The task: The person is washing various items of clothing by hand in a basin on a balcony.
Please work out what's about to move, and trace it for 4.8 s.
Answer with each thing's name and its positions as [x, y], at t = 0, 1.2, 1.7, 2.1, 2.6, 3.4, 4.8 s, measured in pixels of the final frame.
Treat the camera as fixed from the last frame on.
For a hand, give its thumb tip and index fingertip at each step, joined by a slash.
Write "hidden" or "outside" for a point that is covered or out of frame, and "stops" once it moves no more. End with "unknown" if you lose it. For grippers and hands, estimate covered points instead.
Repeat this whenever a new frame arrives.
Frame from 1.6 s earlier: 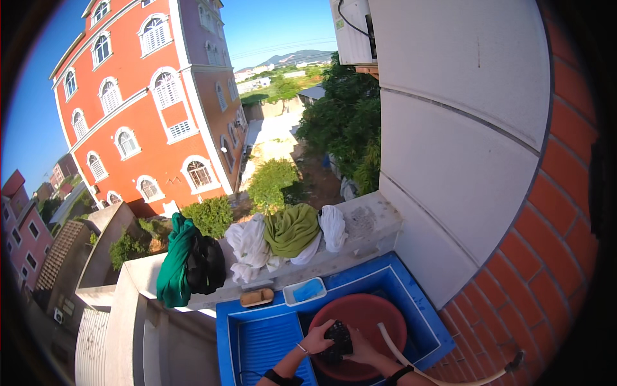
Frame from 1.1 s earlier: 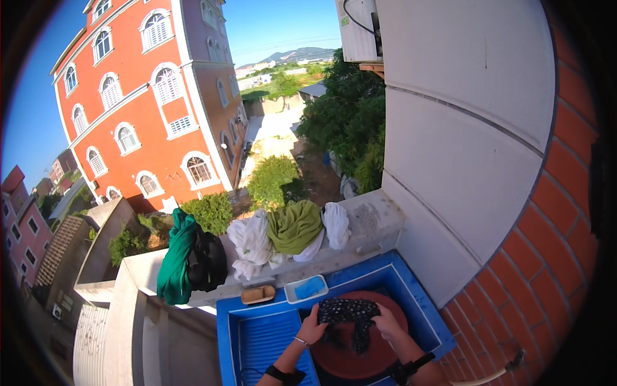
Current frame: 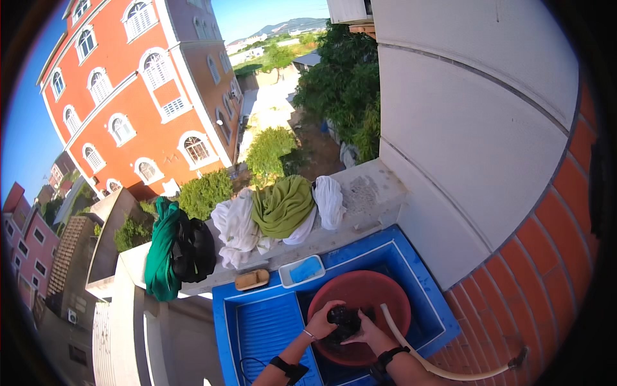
left hand: [338, 320]/[343, 300] [306, 297]/[326, 297] [328, 294]/[336, 302] [336, 303]/[335, 299] [332, 306]/[327, 304] [335, 305]/[341, 306] [348, 317]/[352, 315]
right hand: [357, 309]/[346, 320] [356, 313]/[340, 317] [334, 331]/[332, 329] [336, 337]/[340, 330] [348, 319]/[352, 305] [335, 328]/[335, 322] [330, 352]/[327, 351]

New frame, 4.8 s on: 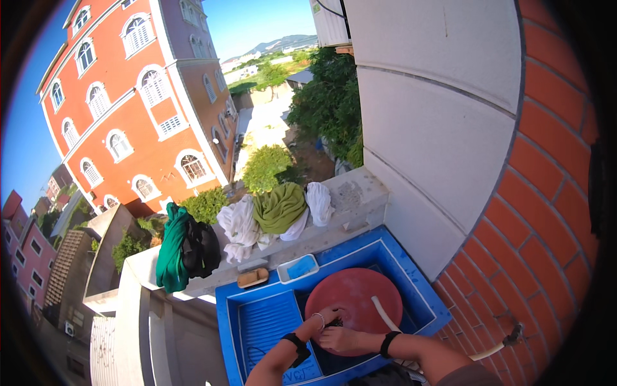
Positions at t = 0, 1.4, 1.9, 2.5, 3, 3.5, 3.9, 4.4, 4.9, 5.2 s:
black and white checkered garment: [334, 323] [353, 197] [347, 189] stops
dark green shorts: [173, 249] [173, 249] [173, 249] [149, 231] [281, 295] [341, 301] [344, 308] [350, 305] [329, 315] [326, 322]
right hand: [327, 342]/[324, 341] [351, 197]/[369, 183] [356, 202]/[349, 187] [344, 256]/[338, 244] [334, 286]/[320, 294] [359, 303]/[363, 297] [358, 312]/[358, 311] [347, 321]/[345, 313] [349, 317]/[357, 306] [348, 321]/[354, 317]

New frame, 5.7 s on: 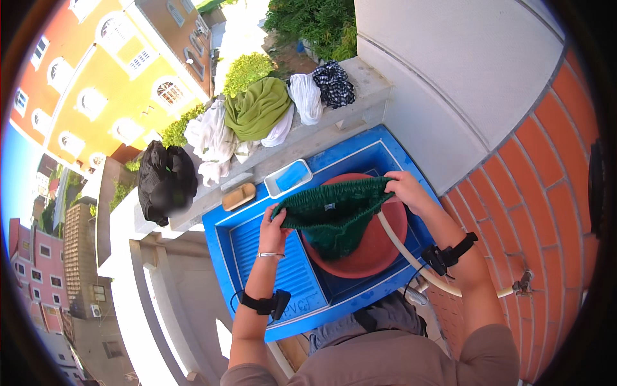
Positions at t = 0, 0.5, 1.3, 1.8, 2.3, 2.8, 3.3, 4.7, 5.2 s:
dark green shorts: [333, 214] [328, 197] [328, 225] [328, 226] [339, 235] [338, 224] [342, 234] [340, 231] [347, 229]
left hand: [283, 208]/[282, 203] [287, 210]/[287, 207] [310, 234]/[310, 231] [295, 229]/[299, 224] [334, 235]/[323, 237] [316, 212]/[331, 213] [320, 221]/[325, 228] [318, 223]/[319, 229] [319, 212]/[331, 219]
right hand: [385, 186]/[378, 185] [366, 167]/[367, 161] [349, 226]/[343, 213] [370, 210]/[368, 207] [343, 226]/[347, 210] [327, 237]/[332, 226] [340, 207]/[346, 207] [347, 205]/[356, 200] [334, 228]/[339, 222]

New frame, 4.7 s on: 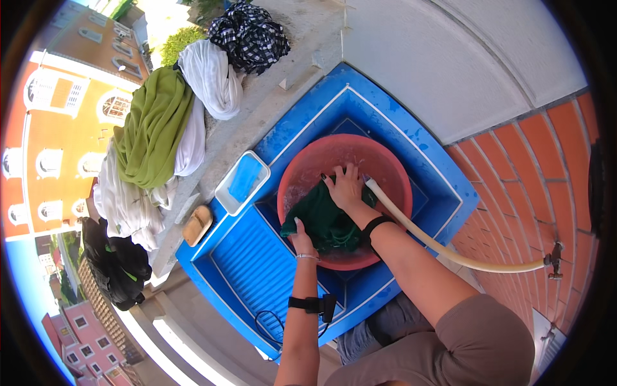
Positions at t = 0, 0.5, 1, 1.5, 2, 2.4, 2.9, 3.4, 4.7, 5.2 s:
dark green shorts: [326, 218] [333, 217] [338, 216] [324, 219] [340, 213] [328, 218] [328, 209] [323, 215] [325, 209] [321, 207]
left hand: [296, 214]/[301, 215] [293, 200]/[311, 200] [303, 212]/[317, 207] [316, 218]/[296, 216] [291, 217]/[308, 210] [294, 219]/[296, 213] [317, 212]/[289, 217] [286, 218]/[300, 208] [299, 218]/[309, 211] [279, 226]/[282, 220]
right hand: [325, 180]/[334, 170] [318, 220]/[322, 209] [306, 207]/[312, 205] [325, 196]/[325, 176] [304, 240]/[309, 233] [319, 172]/[330, 169] [332, 185]/[336, 168] [293, 234]/[299, 222] [304, 218]/[309, 215] [335, 185]/[338, 161]

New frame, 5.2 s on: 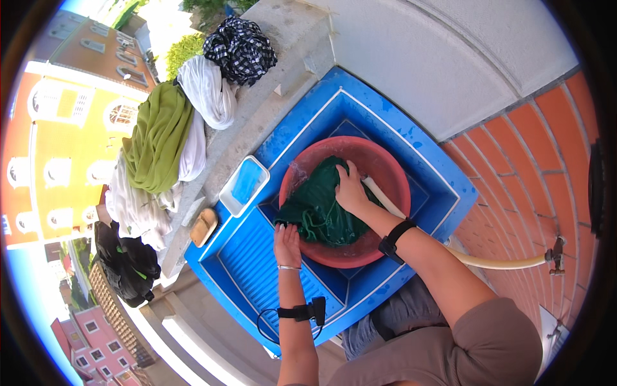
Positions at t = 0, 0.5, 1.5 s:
left hand: [285, 225]/[287, 219] [313, 205]/[308, 212] [322, 231]/[302, 215]
right hand: [337, 185]/[339, 162] [340, 211]/[340, 192] [330, 211]/[322, 184]

